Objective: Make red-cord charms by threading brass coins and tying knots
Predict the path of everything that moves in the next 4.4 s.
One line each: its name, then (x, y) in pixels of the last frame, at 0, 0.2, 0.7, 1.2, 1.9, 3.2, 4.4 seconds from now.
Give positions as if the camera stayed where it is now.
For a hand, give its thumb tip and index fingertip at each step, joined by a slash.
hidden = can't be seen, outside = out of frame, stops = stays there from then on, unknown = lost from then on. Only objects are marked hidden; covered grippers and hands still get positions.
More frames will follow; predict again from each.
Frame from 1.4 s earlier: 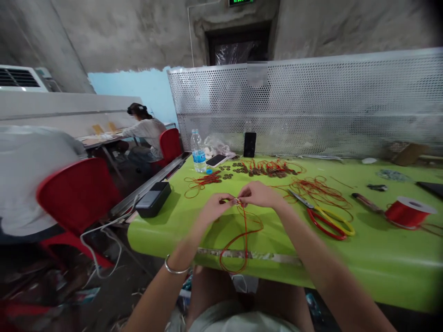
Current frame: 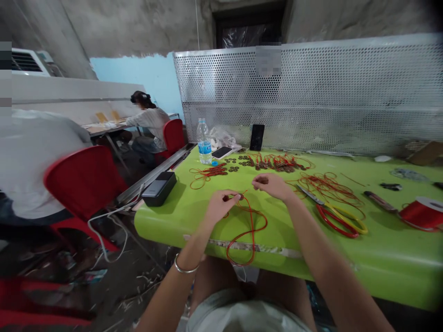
brass coin: hidden (245, 172) (243, 182) (246, 186) (248, 184) (239, 184) (238, 189)
right hand: (252, 183)/(251, 186) (244, 174)/(242, 173) (244, 184)/(243, 184) (246, 189)/(245, 184) (249, 184)/(248, 181) (244, 186)/(243, 187) (239, 186)/(239, 183)

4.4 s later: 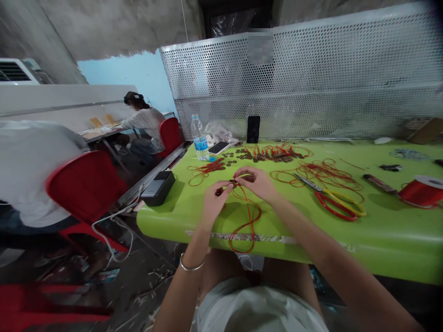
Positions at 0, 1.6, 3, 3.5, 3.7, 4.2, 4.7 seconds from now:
red cord for charm: (249, 217) (247, 211) (336, 90) (338, 94) (333, 133) (266, 204) (258, 201)
brass coin: (235, 183) (234, 186) (238, 194) (235, 190) stops
left hand: (233, 185)/(233, 185) (234, 186)/(234, 187) (240, 193)/(240, 196) (234, 189)/(234, 194) stops
right hand: (235, 180)/(235, 176) (245, 169)/(246, 164) unknown

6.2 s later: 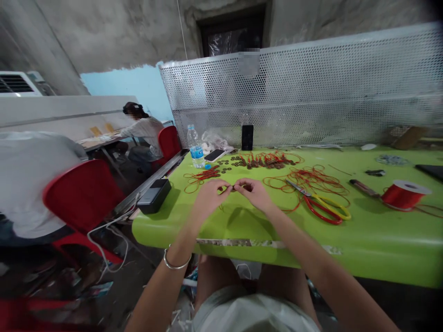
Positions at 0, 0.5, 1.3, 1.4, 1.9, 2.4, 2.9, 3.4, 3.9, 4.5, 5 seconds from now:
red cord for charm: (233, 190) (234, 190) (234, 194) (234, 194) (231, 195) (234, 192) (236, 194) (230, 202) (227, 202) (226, 201) (234, 188)
brass coin: (232, 188) (232, 187) (233, 185) (233, 185) (229, 185) (219, 185) (221, 191) stops
left hand: (232, 188)/(232, 191) (231, 186)/(232, 186) (235, 184)/(236, 187) (235, 186)/(236, 187) (229, 185)/(229, 185) (221, 186)/(221, 185) (222, 192)/(222, 190) stops
right hand: (233, 187)/(234, 188) (235, 185)/(235, 187) (236, 183)/(237, 185) (236, 184)/(236, 186) (236, 187)/(234, 190) (245, 177)/(246, 183) (247, 184)/(246, 184) (238, 199)/(235, 201) (232, 212)/(230, 206) (230, 205)/(229, 205) (245, 183)/(246, 185)

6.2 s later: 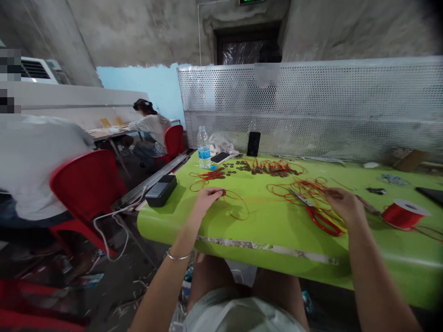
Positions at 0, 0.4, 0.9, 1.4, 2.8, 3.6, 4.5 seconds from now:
red cord for charm: (241, 203) (234, 208) (232, 207) (233, 208) (239, 203) (236, 202) (235, 201)
brass coin: (224, 192) (223, 192) (222, 192) (225, 193) (221, 200) stops
left hand: (223, 192)/(225, 191) (223, 193)/(225, 191) (222, 191)/(224, 190) (225, 193)/(227, 191) (220, 201)/(223, 201) (215, 197)/(223, 195) (223, 201)/(225, 200)
right hand: (323, 193)/(325, 189) (248, 211)/(247, 205) (242, 209)/(238, 203) (245, 213)/(241, 214) (264, 217)/(259, 202) (258, 213)/(252, 206) (249, 207)/(248, 207)

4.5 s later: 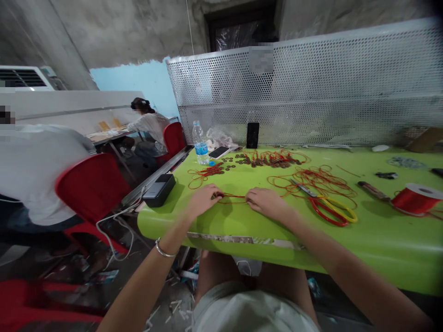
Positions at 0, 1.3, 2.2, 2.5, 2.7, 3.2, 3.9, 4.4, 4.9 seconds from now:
left hand: (222, 197)/(224, 195) (221, 197)/(223, 196) (220, 199)/(223, 197) (220, 199)/(223, 198) (218, 199)/(223, 199) (227, 207)/(226, 198) stops
right hand: (249, 202)/(248, 202) (257, 196)/(252, 197) (259, 197)/(254, 198) (259, 198)/(254, 198) (259, 198)/(255, 198) (258, 197)/(255, 196) (256, 190)/(252, 191) (229, 169)/(228, 167) (226, 170)/(229, 170)

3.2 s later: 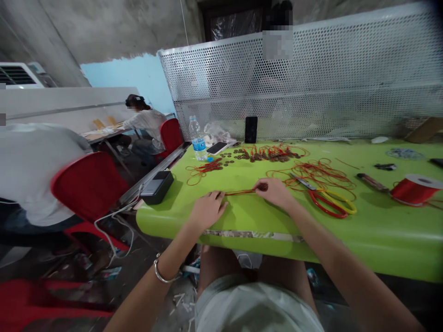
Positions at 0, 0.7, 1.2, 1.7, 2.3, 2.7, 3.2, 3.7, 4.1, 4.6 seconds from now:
left hand: (226, 203)/(225, 194) (226, 203)/(226, 195) (227, 204)/(226, 197) (227, 204)/(225, 197) (216, 194)/(221, 190) (219, 195)/(224, 193) (218, 195)/(224, 194) (220, 194)/(225, 193) (218, 195)/(223, 195) (217, 196)/(223, 196)
right hand: (257, 192)/(254, 191) (254, 185)/(250, 186) (227, 165)/(226, 163) (225, 166)/(228, 166) (230, 170)/(235, 169) (236, 170)/(233, 170) (254, 195)/(250, 191) (246, 195)/(252, 195) (249, 200)/(251, 204) unknown

